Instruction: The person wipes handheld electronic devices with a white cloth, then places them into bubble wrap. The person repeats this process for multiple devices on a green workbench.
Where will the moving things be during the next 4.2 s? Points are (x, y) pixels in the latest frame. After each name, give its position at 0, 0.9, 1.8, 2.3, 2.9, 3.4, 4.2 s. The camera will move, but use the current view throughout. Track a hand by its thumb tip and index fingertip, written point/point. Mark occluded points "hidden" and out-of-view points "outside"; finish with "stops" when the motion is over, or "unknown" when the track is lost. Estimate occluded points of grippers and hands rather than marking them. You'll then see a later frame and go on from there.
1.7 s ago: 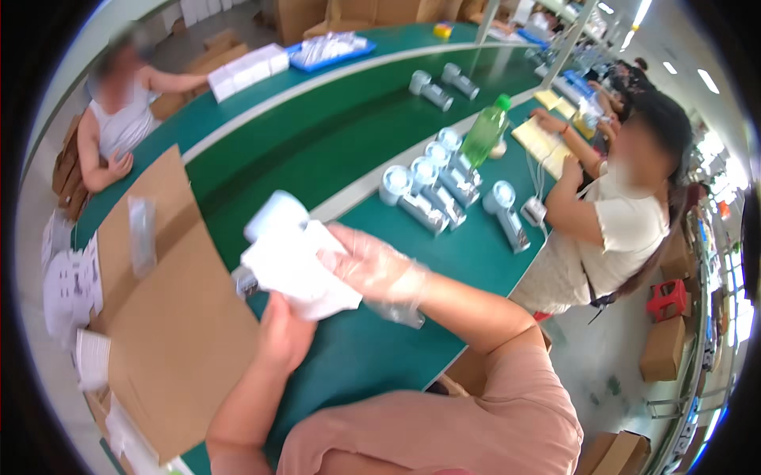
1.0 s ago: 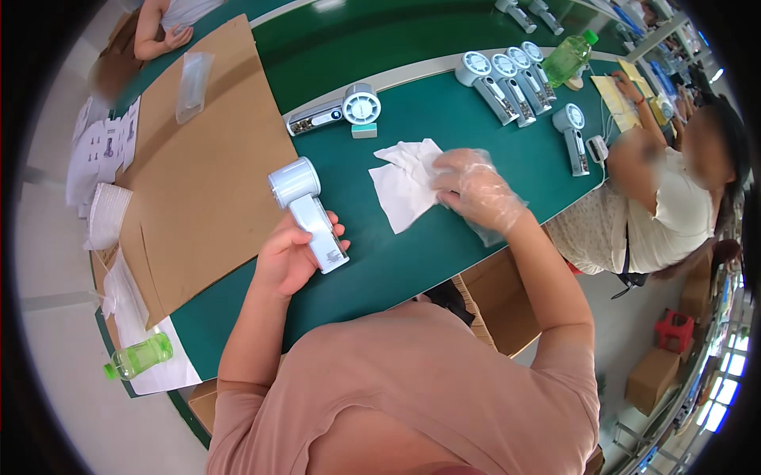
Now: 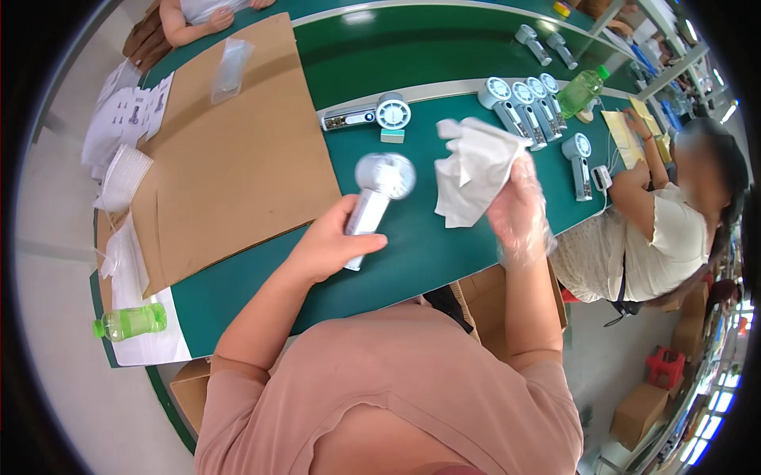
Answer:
light blue handheld fan: (375, 204) (394, 256) (418, 216) (456, 161) (470, 167) (476, 159) (462, 163)
white wiping cloth: (476, 170) (400, 232) (439, 182) (427, 200) (438, 203) (439, 201) (442, 198)
loose bunch of bubble wrap bags: (125, 261) (125, 261) (125, 261) (125, 261) (121, 253) (165, 191) (156, 197)
left hand: (383, 239)/(376, 207) (400, 274)/(415, 236) (434, 230)/(431, 184) (412, 251)/(419, 243) (138, 252)/(119, 248) (158, 167)/(146, 169) (133, 305)/(115, 310)
right hand: (521, 159)/(503, 140) (412, 221)/(413, 200) (430, 176)/(424, 170) (406, 204)/(409, 182) (416, 204)/(430, 179) (429, 201)/(438, 179) (454, 183)/(425, 166)

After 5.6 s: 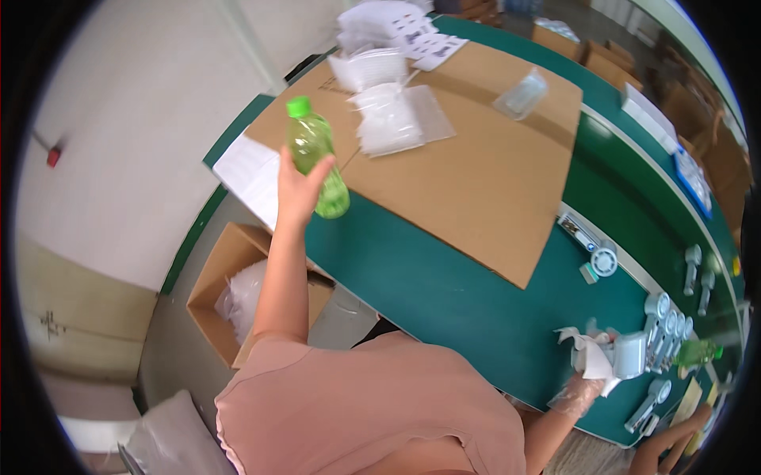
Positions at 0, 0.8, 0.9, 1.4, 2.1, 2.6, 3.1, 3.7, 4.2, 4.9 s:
light blue handheld fan: (621, 355) (580, 343) (573, 341) (617, 344) (607, 330) (556, 291) (520, 254) (549, 267) (520, 262) (518, 262)
white wiping cloth: (591, 357) (560, 352) (560, 357) (581, 356) (578, 351) (534, 336) (517, 296) (536, 314) (527, 305) (516, 298)
green plastic drink bottle: (316, 158) (261, 176) stops
single clear bubble wrap bag: hidden hidden hidden (433, 112) (509, 176) (494, 194) (485, 190) (512, 189) (493, 197) (519, 192)
left hand: (332, 159)/(308, 137) (256, 169)/(225, 174) (284, 154)/(247, 148) (429, 151)/(437, 136) (506, 214)/(501, 208) (509, 231)/(507, 229) (518, 218)/(514, 217) (507, 229)/(504, 225) (508, 227)/(507, 230) (520, 245)/(513, 241)
right hand: (612, 338)/(610, 331) (564, 342)/(577, 332) (564, 338)/(578, 331) (594, 352)/(608, 348) (588, 352)/(598, 344) (540, 324)/(547, 312) (525, 282)/(520, 276) (550, 300)/(550, 294) (536, 291)/(530, 288) (523, 287)/(519, 283)

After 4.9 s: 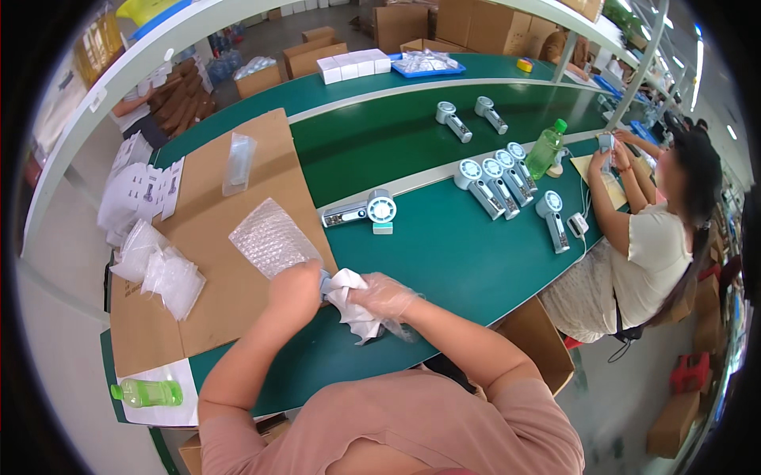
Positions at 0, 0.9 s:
light blue handheld fan: (326, 284) (329, 264)
single clear bubble wrap bag: (276, 243) (258, 244)
left hand: (314, 273)/(308, 276) (330, 281)/(327, 274)

